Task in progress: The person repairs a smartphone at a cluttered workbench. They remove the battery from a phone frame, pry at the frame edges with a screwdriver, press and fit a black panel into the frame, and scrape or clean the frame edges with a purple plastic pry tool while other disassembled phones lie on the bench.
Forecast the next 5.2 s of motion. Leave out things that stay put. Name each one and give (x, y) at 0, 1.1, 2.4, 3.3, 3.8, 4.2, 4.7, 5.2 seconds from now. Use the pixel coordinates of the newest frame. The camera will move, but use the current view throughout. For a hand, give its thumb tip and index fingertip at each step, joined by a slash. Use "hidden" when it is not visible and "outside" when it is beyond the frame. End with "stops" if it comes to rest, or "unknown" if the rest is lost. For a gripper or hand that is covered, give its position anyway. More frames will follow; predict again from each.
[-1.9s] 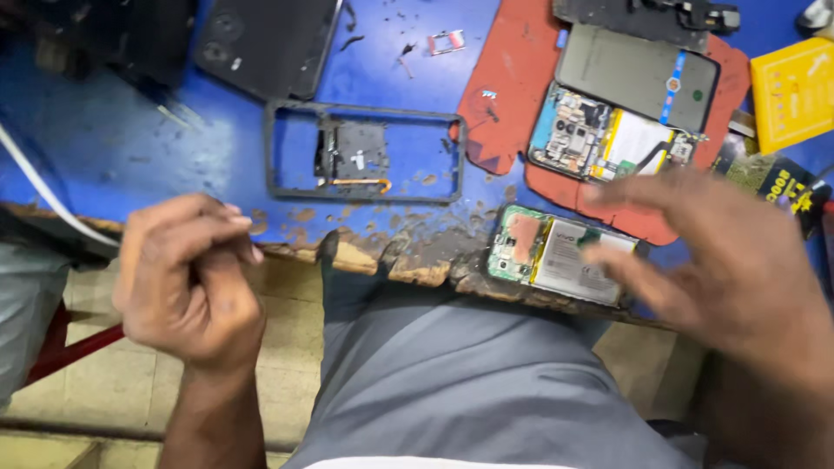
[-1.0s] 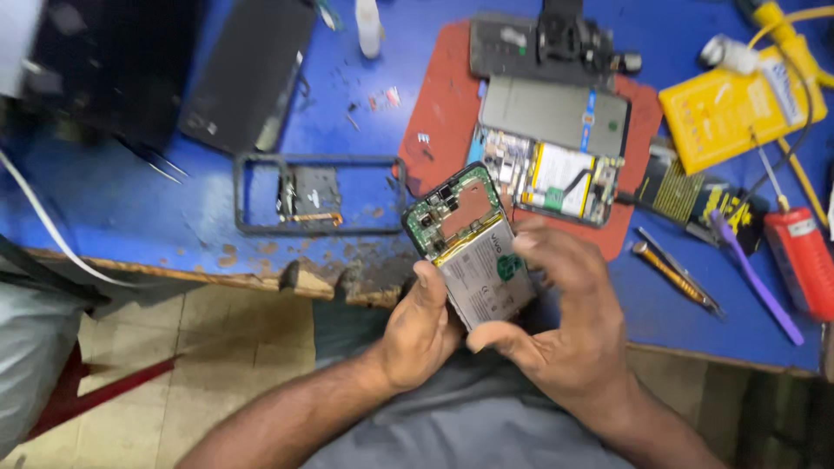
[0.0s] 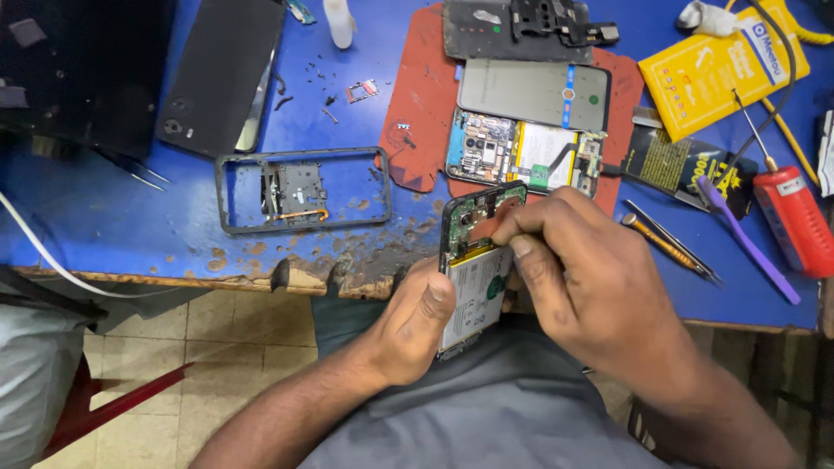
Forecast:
phone chassis with green circuit board: (477, 267) (430, 243) (430, 240) (424, 226) (427, 239) (423, 218) (366, 224) (100, 268)
silver phone battery with green pull tab: (474, 297) (441, 273) (437, 267) (430, 257) (435, 268) (442, 283) (477, 284) (427, 196)
left hand: (440, 283)/(500, 265) (395, 280)/(465, 233) (397, 273)/(450, 231) (369, 227)/(463, 208) (372, 239)/(467, 229) (373, 246)/(450, 222) (315, 248)/(389, 189) (9, 321)/(134, 198)
right hand: (521, 243)/(515, 234) (482, 268)/(509, 236) (455, 270)/(488, 242) (466, 266)/(485, 230) (471, 262)/(504, 273) (480, 304)/(501, 303) (516, 292)/(552, 325) (454, 190)/(455, 136)

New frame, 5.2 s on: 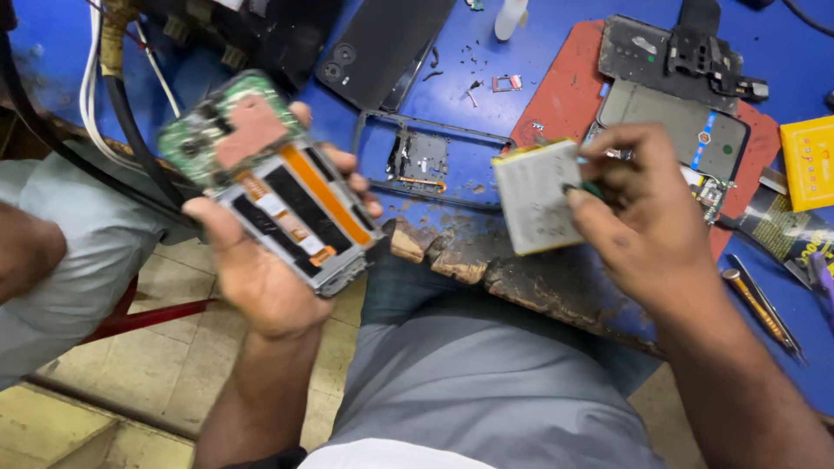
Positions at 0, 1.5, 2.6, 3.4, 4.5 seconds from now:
phone chassis with green circuit board: (271, 182) (463, 240) (526, 270) (511, 233) (552, 242)
silver phone battery with green pull tab: (541, 198) (414, 154) stops
left hand: (196, 207)/(311, 128) (415, 224)/(488, 213) (489, 252)/(544, 268) (462, 197)/(544, 212) (488, 194)/(605, 141)
right hand: (575, 199)/(595, 148) (476, 225)/(457, 198) (570, 270)/(568, 248) (523, 385)/(552, 391) (592, 317)/(585, 281)

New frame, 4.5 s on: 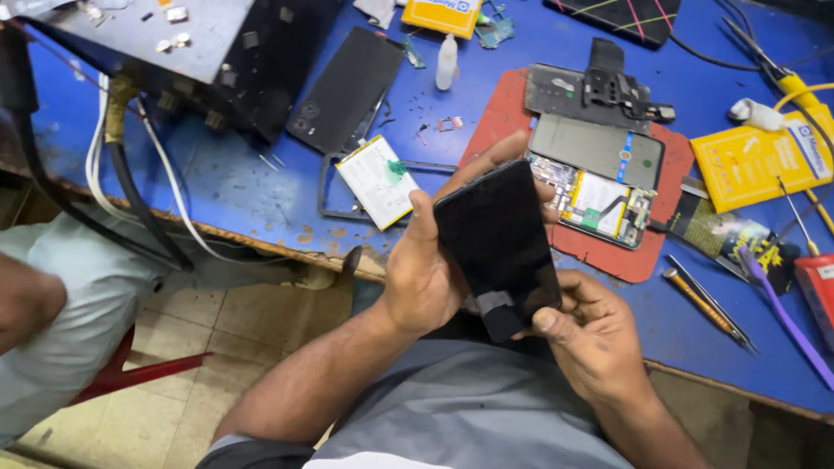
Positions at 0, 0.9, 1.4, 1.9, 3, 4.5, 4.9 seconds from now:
phone chassis with green circuit board: (493, 245) (517, 331) (535, 328) (525, 337) (526, 350) (544, 336) (540, 336)
black display panel with orange back: (498, 250) (516, 334) (536, 332) (525, 342) (525, 357) (543, 339) (539, 341)
thin metal blade: hidden hidden hidden (569, 289) (561, 301) (609, 302) (608, 303)
left hand: (409, 197)/(513, 153) (504, 266)/(556, 279) (525, 260)/(589, 283) (519, 278)/(568, 327) (531, 305)/(565, 349) (513, 272)/(587, 293) (510, 278)/(577, 295)
right hand: (547, 315)/(540, 284) (729, 286)/(749, 260) (774, 272)/(771, 256) (585, 292)/(592, 278) (582, 331)/(586, 296) (627, 322)/(633, 303) (623, 321)/(638, 300)

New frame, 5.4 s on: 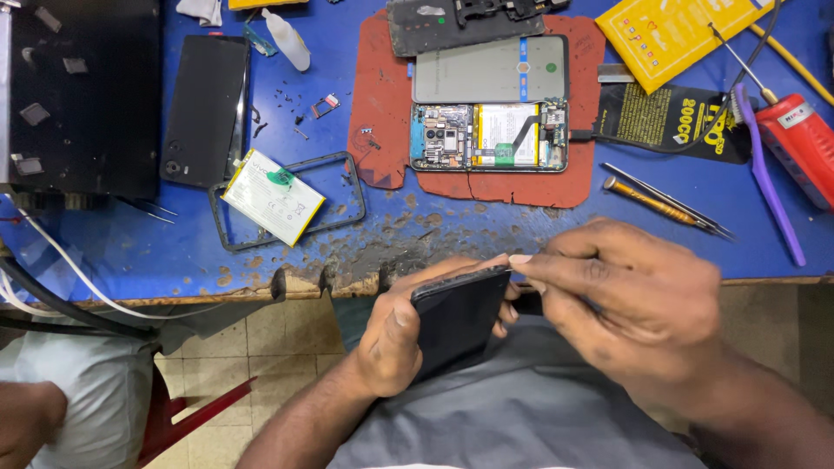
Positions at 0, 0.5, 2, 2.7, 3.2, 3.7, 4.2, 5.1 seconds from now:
phone chassis with green circuit board: (456, 313) (475, 305) (581, 218) (591, 202) (593, 190) (590, 196) (580, 194) (562, 190)
black display panel with orange back: (457, 320) (483, 322) (593, 228) (593, 213) (601, 214) (609, 215) (617, 216) (585, 202)
thin metal blade: (508, 266) (536, 284) (588, 222) (590, 213) (588, 205) (596, 214) (585, 214) (547, 234)
left hand: (397, 309)/(498, 260) (435, 347)/(521, 280) (580, 225)/(580, 195) (584, 220)/(583, 181) (582, 206)/(583, 176) (579, 209)/(575, 185) (581, 229)/(599, 183) (586, 211)/(580, 168)
right hand: (543, 276)/(525, 251) (592, 303)/(560, 279) (641, 228)/(629, 200) (631, 231)/(628, 211) (608, 230)/(621, 204) (632, 225)/(634, 188) (627, 228)/(620, 206) (573, 231)/(582, 225)

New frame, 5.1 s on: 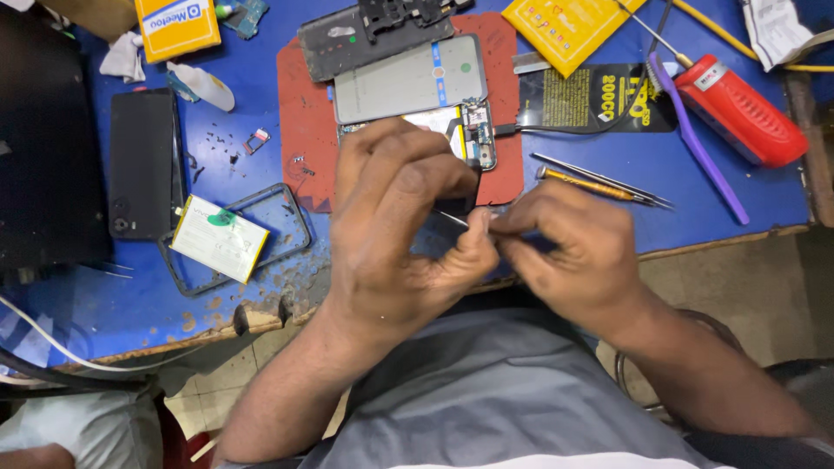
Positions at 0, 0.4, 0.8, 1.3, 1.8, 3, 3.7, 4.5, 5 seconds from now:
phone chassis with green circuit board: (453, 202) (398, 175) (404, 182) (380, 220) (397, 227) (306, 230) (355, 312) (385, 292) (355, 288)
black display panel with orange back: (446, 221) (376, 244) (406, 272) (458, 243) (458, 272) outside (628, 34) stops
thin metal blade: (493, 231) (500, 209) (521, 210) stops
red rotary glue remover tool with metal shaft: (739, 112) (739, 112) (739, 112) (739, 112) (739, 112) (739, 112) (739, 112) (724, 81) (820, 86)
left hand: (484, 217)/(460, 181) (371, 285)/(379, 146) (435, 321)/(407, 166) (316, 256)/(441, 164) (325, 227)/(441, 186) (183, 183)/(271, 132) (284, 432)/(279, 288) (335, 234)/(421, 197) (288, 239)/(369, 186)
right hand: (502, 229)/(507, 223) (523, 216)/(511, 200) (414, 278)/(399, 219) (431, 262)/(424, 227) (441, 298)/(431, 274) (645, 59)/(623, 49) (434, 345)/(412, 219) (685, 120)/(725, 43) (811, 135)/outside

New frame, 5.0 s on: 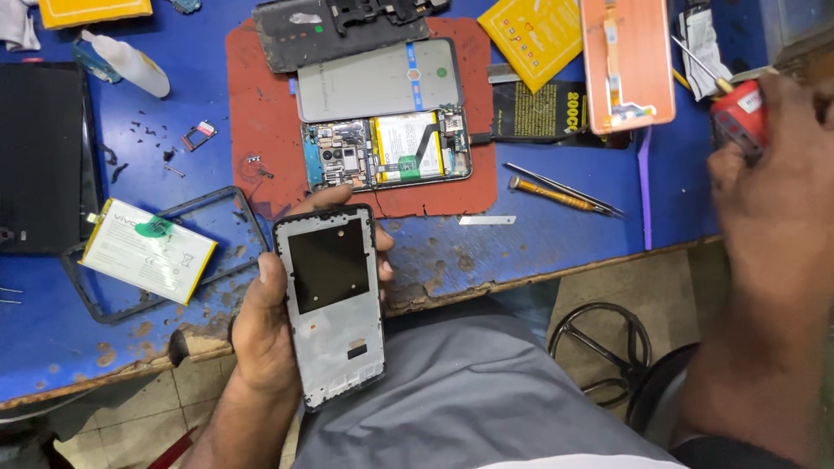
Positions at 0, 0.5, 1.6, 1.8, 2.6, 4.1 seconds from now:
phone chassis with green circuit board: (334, 306) (333, 315) (340, 352) (338, 353) (345, 368) (370, 334)
red rotary glue remover tool with metal shaft: (744, 117) (787, 142) (551, 233) (554, 236) (530, 271) (481, 318)
left hand: (261, 254)/(343, 192) (255, 248)/(356, 204) (334, 271)/(416, 269) (336, 271)/(418, 272) (367, 285)/(438, 292) (383, 249)/(442, 271)
right hand: (735, 159)/(771, 100) (747, 162)/(779, 121) (549, 234)/(517, 205) (557, 242)/(521, 208) (516, 277)/(494, 250) (462, 304)/(448, 294)

